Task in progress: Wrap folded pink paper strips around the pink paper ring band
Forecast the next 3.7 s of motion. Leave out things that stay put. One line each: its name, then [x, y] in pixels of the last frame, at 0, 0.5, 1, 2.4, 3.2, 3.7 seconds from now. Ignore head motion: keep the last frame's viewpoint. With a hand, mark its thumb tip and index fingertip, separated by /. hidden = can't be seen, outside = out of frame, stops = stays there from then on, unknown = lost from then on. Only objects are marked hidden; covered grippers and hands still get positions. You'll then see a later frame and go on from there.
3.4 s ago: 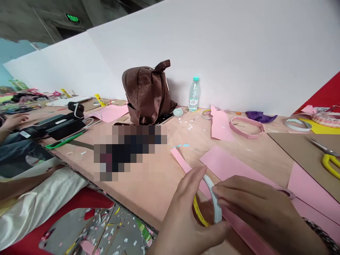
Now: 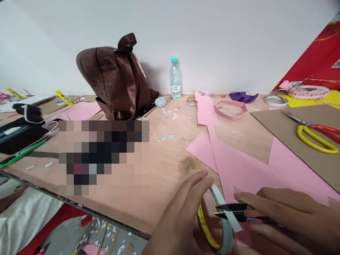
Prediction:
white tape roll with yellow core: [215, 218] [215, 218] [213, 214] [217, 198] [163, 150] [163, 150]
small thread snips: hidden hidden [240, 203] [244, 182] [282, 202] [305, 215]
folded pink paper strip: [225, 181] [225, 181] [225, 181] [225, 181] [235, 176] [232, 166]
left hand: [216, 244]/[212, 179] [224, 250]/[212, 178] outside/[208, 174] [240, 208]/[217, 169] outside/[254, 219] [252, 227]/[248, 189]

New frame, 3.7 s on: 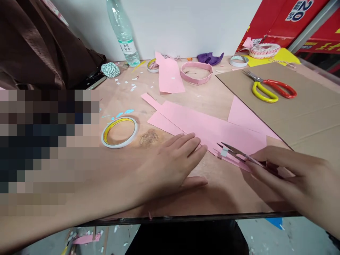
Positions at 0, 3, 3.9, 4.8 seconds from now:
white tape roll with yellow core: [120, 132] [120, 132] [144, 130] [141, 125]
small thread snips: [245, 159] [187, 97] [165, 98] [150, 113]
folded pink paper strip: [192, 132] [165, 118] stops
left hand: [207, 182]/[206, 151] [149, 149]/[151, 120] [146, 143]/[135, 104] [142, 139]/[128, 98]
right hand: [248, 165]/[249, 170] [184, 92]/[185, 109] [160, 86]/[162, 102] [151, 119]/[142, 106]

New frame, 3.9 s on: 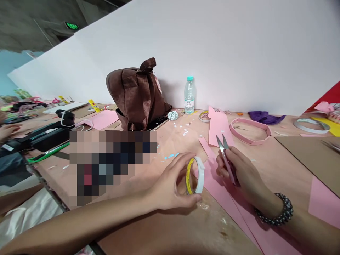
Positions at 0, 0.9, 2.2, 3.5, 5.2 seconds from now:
white tape roll with yellow core: [194, 176] [195, 173] [195, 173] [179, 140] [179, 140]
small thread snips: [227, 159] [211, 171] [210, 172] [241, 136] [235, 187]
left hand: [200, 199]/[198, 157] [196, 192]/[196, 153] [194, 189]/[199, 154] [226, 178]/[221, 166] [216, 213]/[219, 199]
right hand: [224, 148]/[222, 161] [211, 177]/[205, 162] [211, 178]/[206, 168] [237, 135]/[238, 139] [237, 189]/[242, 200]

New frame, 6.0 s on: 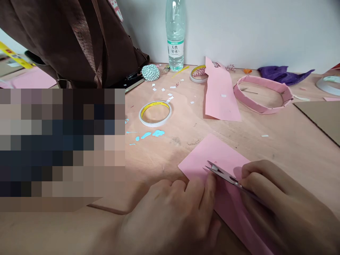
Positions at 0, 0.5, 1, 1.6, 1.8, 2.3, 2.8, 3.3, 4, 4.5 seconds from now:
small thread snips: [239, 186] [240, 185] [264, 150] [263, 137] [266, 133] stops
folded pink paper strip: [244, 221] [244, 221] [244, 221] [244, 221] [244, 221] [280, 240] [320, 220] [307, 219] [289, 217] [288, 217]
right hand: [249, 187]/[240, 196] [248, 187]/[242, 192] [261, 155]/[264, 159] [265, 137]/[263, 126] [245, 165]/[247, 159] [237, 184]/[234, 180] [262, 143]/[248, 144] [261, 150]/[247, 163] [268, 160]/[285, 186] [260, 160]/[268, 183]

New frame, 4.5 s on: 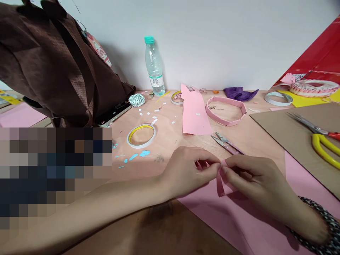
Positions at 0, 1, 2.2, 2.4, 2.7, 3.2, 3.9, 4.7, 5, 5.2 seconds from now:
folded pink paper strip: [239, 209] [245, 206] [244, 211] [244, 212] stops
left hand: [214, 166]/[224, 169] [221, 161]/[206, 152] [217, 165]/[217, 166] [217, 165]/[217, 167] [218, 164]/[218, 167] [217, 165]/[216, 167] stops
right hand: [222, 168]/[231, 185] [222, 159]/[226, 180] [222, 170]/[226, 184] [222, 171]/[226, 184] [223, 172]/[227, 185] [222, 172]/[227, 186] [223, 170]/[230, 186] stops

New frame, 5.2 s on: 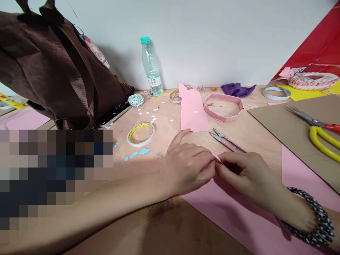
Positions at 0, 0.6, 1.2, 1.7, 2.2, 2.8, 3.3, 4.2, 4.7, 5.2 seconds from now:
folded pink paper strip: [242, 207] [241, 206] [242, 205] [240, 201] [255, 206] [259, 213] [259, 206] [260, 195] [297, 206] [299, 202]
pink paper ring band: [224, 107] [224, 107] [224, 107] [224, 107] [224, 107] [224, 107] [213, 101] [208, 125] [219, 168] [221, 162]
left hand: [211, 159]/[213, 162] [211, 158]/[213, 162] [208, 158]/[210, 162] [214, 158]/[214, 160] [178, 119]/[180, 123] [185, 113]/[196, 112] [215, 104]/[212, 114] [216, 160]/[212, 152] [170, 112]/[173, 109] [188, 123]/[198, 132]
right hand: [220, 165]/[226, 178] [219, 165]/[224, 178] [216, 163]/[227, 175] [213, 164]/[224, 177] [218, 149]/[213, 165] [216, 157]/[204, 173] [225, 170]/[213, 151] [226, 157]/[229, 160] [277, 141]/[258, 154] [278, 139]/[262, 147]

